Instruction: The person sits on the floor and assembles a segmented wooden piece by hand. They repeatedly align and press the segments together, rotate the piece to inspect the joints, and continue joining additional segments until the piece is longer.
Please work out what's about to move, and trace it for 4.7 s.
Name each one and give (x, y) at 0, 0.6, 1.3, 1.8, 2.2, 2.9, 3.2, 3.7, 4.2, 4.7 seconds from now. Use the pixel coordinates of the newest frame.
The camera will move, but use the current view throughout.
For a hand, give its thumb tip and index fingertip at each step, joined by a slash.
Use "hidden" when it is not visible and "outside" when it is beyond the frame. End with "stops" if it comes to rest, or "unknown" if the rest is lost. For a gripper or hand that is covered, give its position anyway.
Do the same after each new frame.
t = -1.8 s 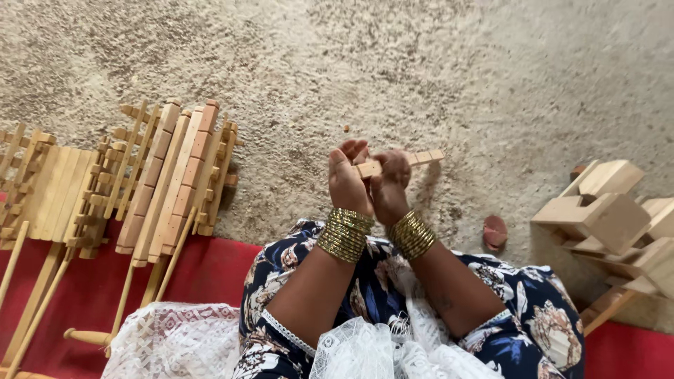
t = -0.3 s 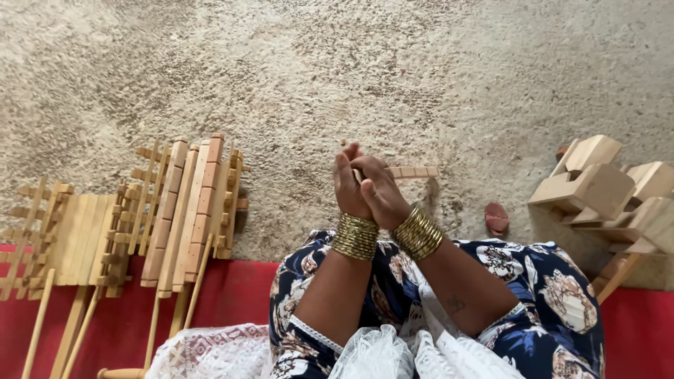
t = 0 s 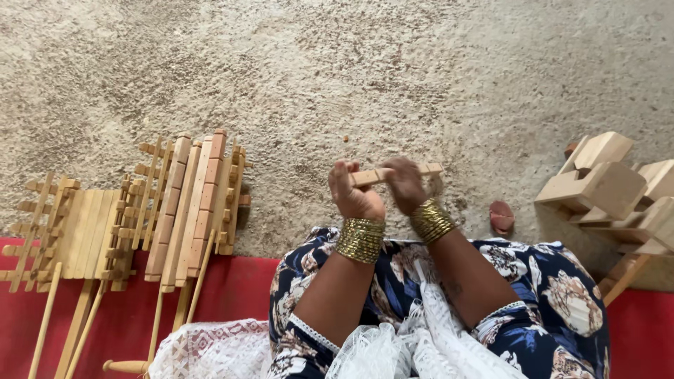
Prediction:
notched wooden stick: (396, 174) (403, 176) (395, 175) (400, 186) (413, 179) (410, 176) (407, 177) (465, 98) (448, 144) (482, 165)
left hand: (341, 165)/(345, 169) (343, 160)/(353, 174) (328, 159)/(346, 164) (349, 165)/(350, 187) (349, 170)/(352, 186) (356, 159)/(368, 160) (350, 155)/(367, 155) (424, 170)/(426, 170) (440, 192)/(443, 204) (446, 199)/(459, 212)
right hand: (383, 163)/(378, 167) (382, 178)/(375, 169) (416, 162)/(408, 162) (419, 163)/(408, 168) (384, 186)/(371, 172) (379, 190)/(366, 169) (390, 180)/(388, 168) (458, 141)/(435, 143) (465, 131)/(451, 127) (492, 123)/(511, 103)

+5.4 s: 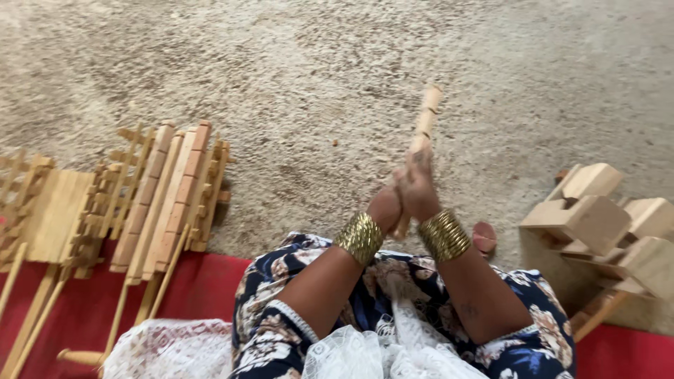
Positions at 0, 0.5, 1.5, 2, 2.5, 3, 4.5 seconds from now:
notched wooden stick: (417, 160) (440, 194) (389, 148) (412, 162) (363, 147) (382, 156) (330, 140)
left hand: (412, 189)/(415, 196) (415, 205)/(421, 205) (387, 171)/(399, 179) (398, 175)/(418, 181) (360, 158)/(377, 162) (377, 166)/(395, 173) (333, 145)/(352, 145)
right hand: (403, 166)/(415, 144) (478, 138)/(492, 120) (391, 165)/(398, 151) (399, 163)/(409, 149) (367, 191)/(373, 164) (383, 174)/(380, 160) (380, 187)/(378, 163)

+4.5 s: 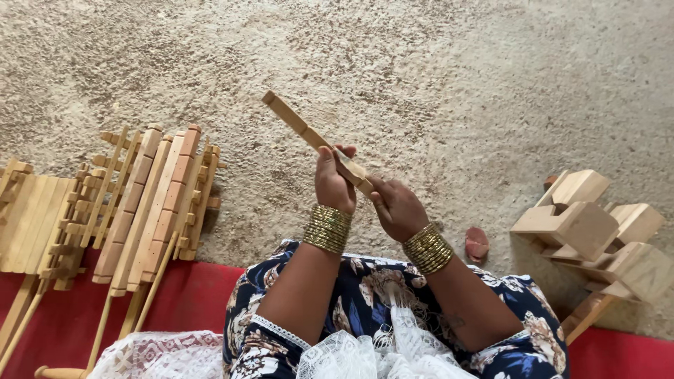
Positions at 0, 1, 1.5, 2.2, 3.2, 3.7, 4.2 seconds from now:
notched wooden stick: (321, 145) (286, 141) (320, 138) (317, 123) (323, 130) (330, 132) (325, 135)
small piece of sandpaper: (357, 169) hidden hidden (386, 190) (378, 203) (389, 195) (376, 207)
left hand: (325, 150)/(344, 150) (285, 144)/(301, 139) (321, 151)/(336, 155) (317, 145)/(334, 149) (332, 144)/(343, 151) (336, 146)/(346, 147) (328, 148)/(342, 153)
right hand: (372, 192)/(370, 168) (365, 195)/(360, 184) (365, 209)/(360, 206) (386, 192)/(376, 189) (373, 202)/(369, 196) (378, 194)/(375, 189) (373, 201)/(368, 197)

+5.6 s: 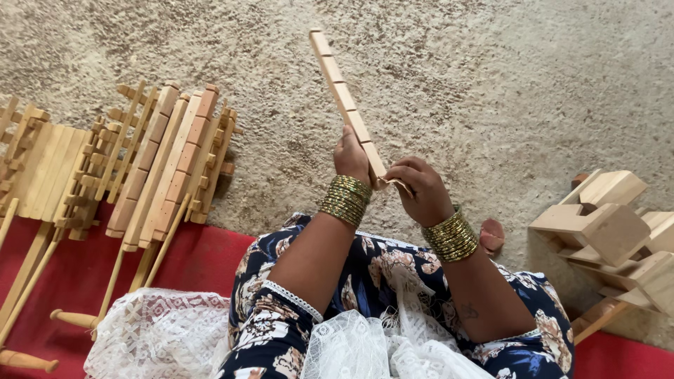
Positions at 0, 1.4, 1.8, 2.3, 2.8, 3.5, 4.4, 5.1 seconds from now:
notched wooden stick: (350, 109) (359, 115) (381, 110) (450, 174) (418, 148) (434, 154) (477, 189) (378, 133)
small piece of sandpaper: (397, 183) (382, 193) (422, 153) hidden hidden hidden (525, 136) (397, 157)
left hand: (343, 127)/(362, 133) (361, 123)/(370, 129) (374, 132)/(386, 138) (432, 191)/(437, 195) (413, 172)/(420, 175) (433, 184)/(431, 172) (447, 241)/(458, 200) (386, 135)/(397, 143)
right hand: (393, 179)/(388, 175) (386, 184)/(381, 182) (412, 161)/(408, 145) (472, 135)/(473, 124) (432, 149)/(418, 139) (435, 142)/(437, 136) (512, 134)/(527, 129) (390, 169)/(387, 174)

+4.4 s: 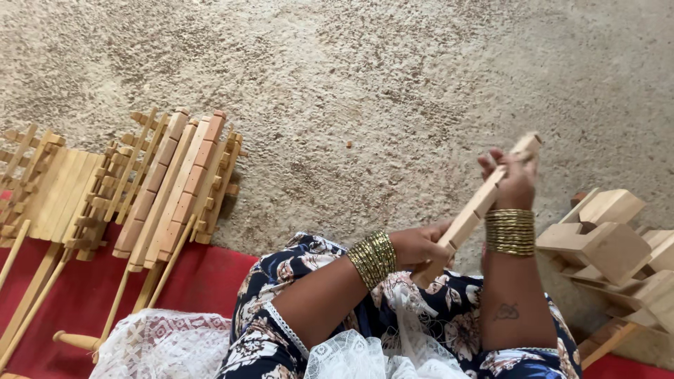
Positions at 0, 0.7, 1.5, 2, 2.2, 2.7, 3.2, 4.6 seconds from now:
notched wooden stick: (476, 208) (378, 155) (363, 118) (409, 144) (432, 164) (421, 163) (459, 218) (373, 112)
small piece of sandpaper: (521, 157) (397, 178) hidden hidden hidden (425, 165) hidden hidden
left hand: (448, 261)/(459, 219) (385, 157)/(397, 165) (363, 155)/(382, 163) (393, 166)/(406, 173) (420, 184)/(428, 196) (414, 179)/(422, 188) (447, 243)/(455, 229) (381, 158)/(389, 166)
right hand: (507, 155)/(522, 151) (390, 190)/(387, 194) (390, 193)/(388, 203) (411, 180)/(406, 171) (437, 164)/(417, 164) (428, 163)/(410, 163) (527, 152)/(513, 153) (379, 192)/(396, 164)

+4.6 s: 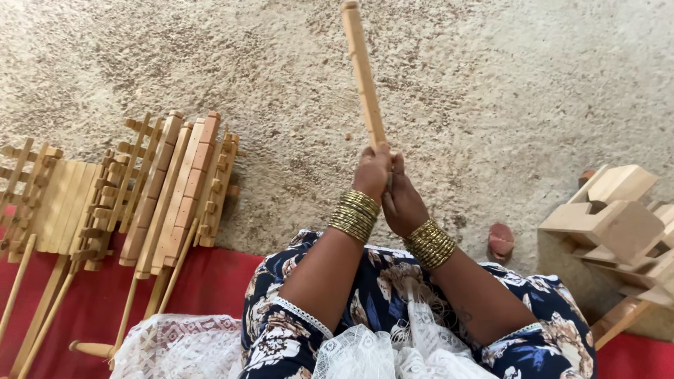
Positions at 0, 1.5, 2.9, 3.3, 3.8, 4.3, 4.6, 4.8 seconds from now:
notched wooden stick: (370, 100) (467, 161) (469, 170) (436, 150) (474, 186) (418, 153) (480, 194) (475, 188)
small piece of sandpaper: hidden hidden (485, 142) (441, 146) (493, 150) (418, 158) (510, 146) (504, 142)
left hand: (381, 147)/(389, 154) (450, 203)/(448, 212) (446, 208)/(450, 217) (423, 185)/(425, 193) (454, 230)/(458, 221) (412, 181)/(415, 177) (461, 233)/(462, 216) (456, 222)/(462, 213)
right hand: (381, 182)/(397, 153) (482, 137)/(469, 134) (475, 142)/(477, 137) (435, 149)/(435, 149) (493, 141)/(491, 138) (409, 159)/(413, 149) (506, 140)/(502, 140) (498, 139)/(493, 139)

